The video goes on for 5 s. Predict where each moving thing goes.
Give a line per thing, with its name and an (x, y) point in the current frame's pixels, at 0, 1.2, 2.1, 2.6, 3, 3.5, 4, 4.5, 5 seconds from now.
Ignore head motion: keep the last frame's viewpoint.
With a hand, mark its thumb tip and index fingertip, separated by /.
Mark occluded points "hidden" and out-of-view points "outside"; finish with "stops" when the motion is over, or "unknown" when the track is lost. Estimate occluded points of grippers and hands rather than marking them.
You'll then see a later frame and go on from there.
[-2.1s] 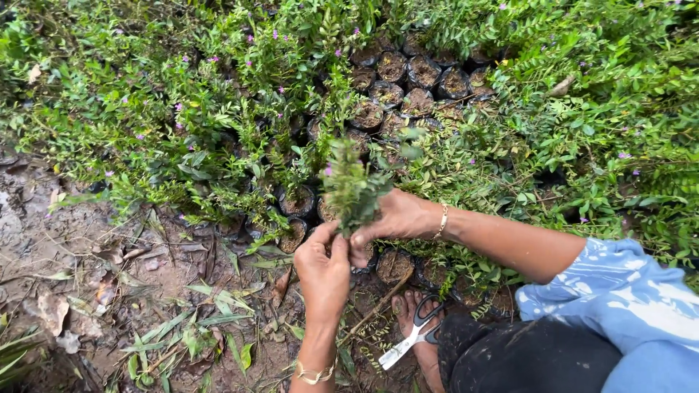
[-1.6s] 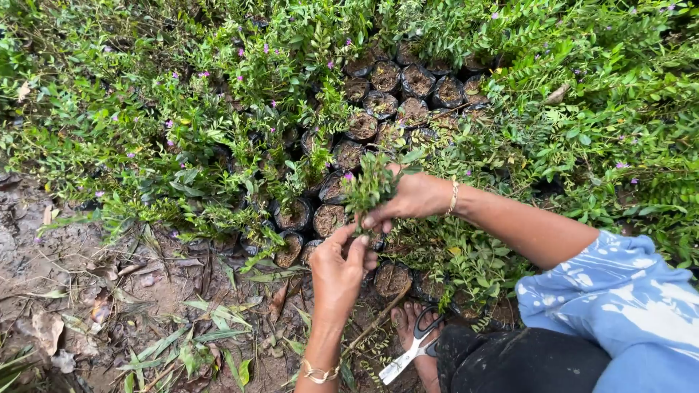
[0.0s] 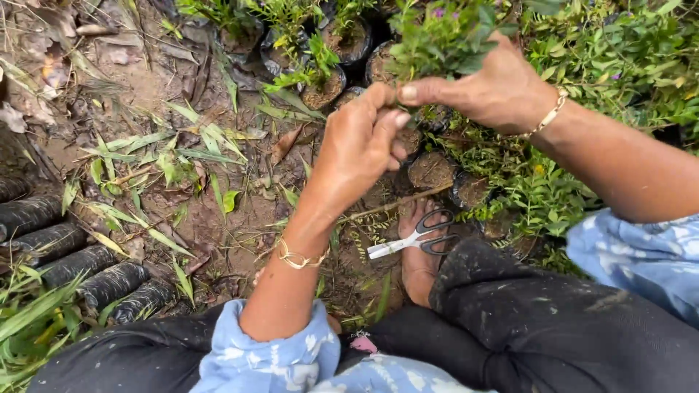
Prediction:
bunch of leafy cuttings with purple flowers: (440, 46) outside outside outside outside outside outside outside outside
thin wooden stick: (395, 203) outside outside outside (325, 140) stops
left hand: (399, 113)/(404, 114) (344, 66)/(347, 45) (361, 88)/(366, 72) (364, 112)/(372, 93) (406, 138)/(420, 106) (436, 88)/(439, 87) (452, 89)/(431, 34) (440, 87)/(418, 32) (438, 95)/(423, 42)
right hand: (412, 99)/(418, 61) outside outside outside (410, 136)/(417, 166) (464, 56)/(459, 47) outside outside outside

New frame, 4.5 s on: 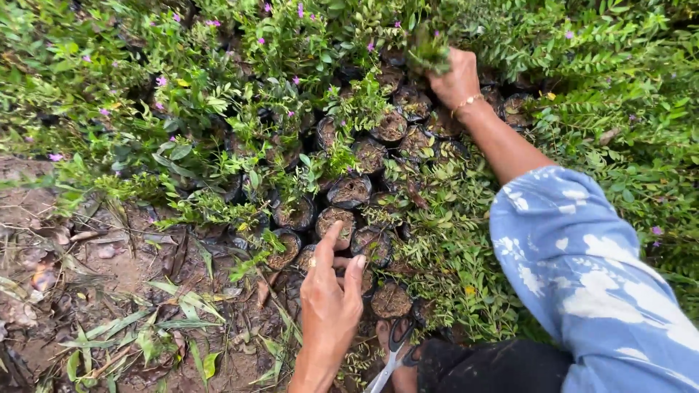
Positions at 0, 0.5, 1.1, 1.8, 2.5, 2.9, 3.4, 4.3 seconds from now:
bunch of thin, sparsely leaved cuttings: hidden hidden hidden hidden (359, 252) (359, 255) (346, 265) (324, 243)
left hand: (362, 263)/(337, 226) (359, 272)/(341, 235) (359, 298)/(354, 275) (291, 324)/(293, 324) (351, 293)/(354, 277) (359, 287)/(364, 270) (334, 276)/(340, 272) (327, 280)/(335, 264)
right hand: (429, 64)/(425, 58) (420, 77)/(434, 55) (386, 212)/(398, 197) (379, 234)/(376, 225) (347, 261)/(352, 260) (353, 243)/(362, 243) (359, 240)/(370, 241) (434, 195)/(453, 166)

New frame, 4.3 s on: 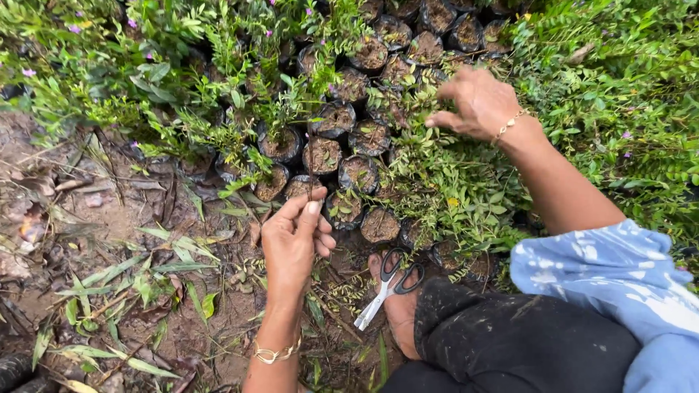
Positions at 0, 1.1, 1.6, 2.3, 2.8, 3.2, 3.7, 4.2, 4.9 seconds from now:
bunch of thin, sparsely leaved cuttings: (311, 169) (296, 167) (290, 173) (329, 176) (319, 169) (317, 168) (307, 158) (297, 162) (301, 164)
left hand: (317, 205)/(324, 192) (302, 209)/(305, 195) (294, 206)/(295, 194) (325, 203)/(327, 194) (322, 205)/(325, 199) (324, 204)/(327, 197) (316, 200)/(321, 191) (322, 207)/(322, 193) (307, 200)/(309, 195)
right hand: (422, 118)/(441, 88) (433, 196)/(439, 164) (338, 110)/(331, 105) (339, 182)/(343, 178) (421, 85)/(414, 75) (482, 86)/(484, 88) (432, 131)/(424, 123) (355, 157)/(364, 148) (341, 211)/(333, 204)

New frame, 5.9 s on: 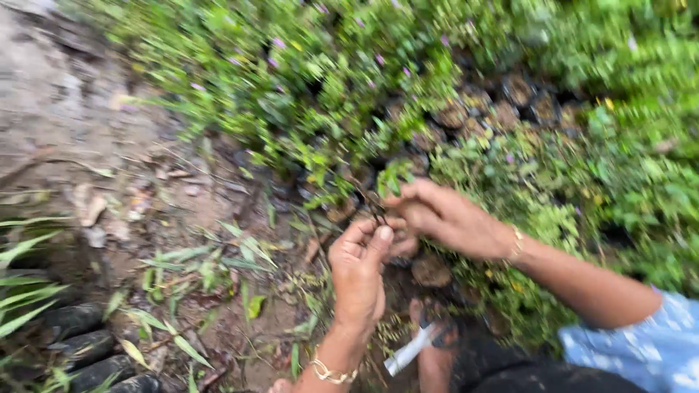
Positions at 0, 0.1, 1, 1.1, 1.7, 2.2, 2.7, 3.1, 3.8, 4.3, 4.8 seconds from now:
bunch of thin, sparsely leaved cuttings: (374, 196) (369, 186) (407, 203) (413, 207) (369, 177) (398, 187) (370, 178) (357, 169) (402, 174) (428, 237) (442, 235)
left hand: (388, 227)/(391, 221) (384, 221)/(386, 213) (393, 232)/(396, 229) (396, 234)/(400, 232) (364, 223)/(371, 223) (391, 232)/(396, 233) (368, 230)/(368, 234) (362, 220)/(364, 221) (390, 236)/(397, 237) (404, 253)/(409, 262) (410, 250)/(416, 250)
right hand: (408, 211)/(391, 204) (407, 228)/(388, 206) (412, 217)/(406, 200) (410, 217)/(405, 202) (446, 237)/(432, 224) (428, 221)/(441, 215) (420, 174)/(413, 156) (423, 198)/(423, 195) (396, 225)/(402, 210) (431, 256)/(413, 229) (441, 237)/(442, 233)

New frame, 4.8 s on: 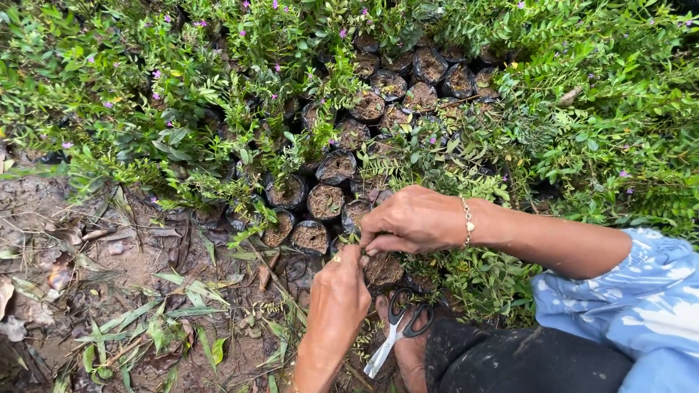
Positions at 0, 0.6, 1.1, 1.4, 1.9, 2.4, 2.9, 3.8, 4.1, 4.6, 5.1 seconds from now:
bunch of thin, sparsely leaved cuttings: (364, 251) (432, 28) (421, 19) (418, 21) (414, 18) (414, 18) hidden hidden hidden hidden hidden
bunch of dark green leafy cuttings: hidden hidden hidden hidden hidden hidden (343, 244) (334, 215) (336, 216) (346, 223) (352, 202)
left hand: (352, 262)/(357, 262) (364, 251)/(332, 210) (364, 251)/(334, 208) (354, 252)/(334, 212) (347, 258)/(339, 227) (342, 260)/(335, 232) (334, 259)/(339, 252) (339, 246)/(342, 237) (342, 249)/(346, 244) (334, 246)/(336, 241) (345, 251)/(348, 244)
right hand: (374, 246)/(373, 242) (449, 57)/(447, 55) (440, 52)/(451, 61) (438, 68)/(448, 47) (440, 68)/(423, 63) (428, 165)/(428, 167) (395, 158)/(393, 138) (398, 179)/(379, 177) (364, 199)/(349, 169) (373, 205)/(358, 201) (386, 169)/(377, 164)

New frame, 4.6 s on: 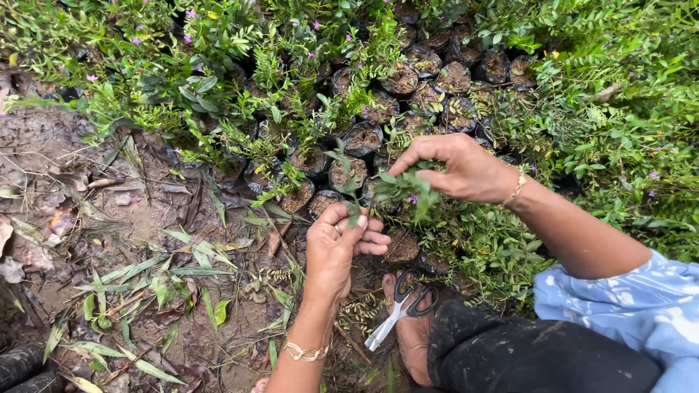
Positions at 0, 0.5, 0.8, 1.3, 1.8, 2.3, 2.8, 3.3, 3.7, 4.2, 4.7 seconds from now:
bunch of dark green leafy cuttings: (377, 193) (383, 174) (370, 167) (359, 168) (314, 166) (347, 177) (356, 181) (365, 196) (393, 215) (480, 195) (516, 27)
left hand: (361, 216)/(363, 212) (371, 223)/(373, 216) (363, 219)/(366, 208) (363, 218)/(362, 203) (340, 212)/(340, 204) (363, 219)/(361, 217) (359, 215)/(360, 211) (358, 233)/(363, 225) (372, 245)/(384, 241) (395, 231)/(395, 205) (393, 229)/(387, 203)
right hand: (410, 176)/(395, 171) (425, 142)/(416, 135) (504, 127)/(523, 128) (451, 154)/(446, 154) (434, 158)/(431, 159) (390, 194)/(387, 189) (375, 196)/(378, 191) (370, 212)/(372, 150) (398, 230)/(369, 223) (446, 163)/(434, 170) (521, 62)/(529, 62)

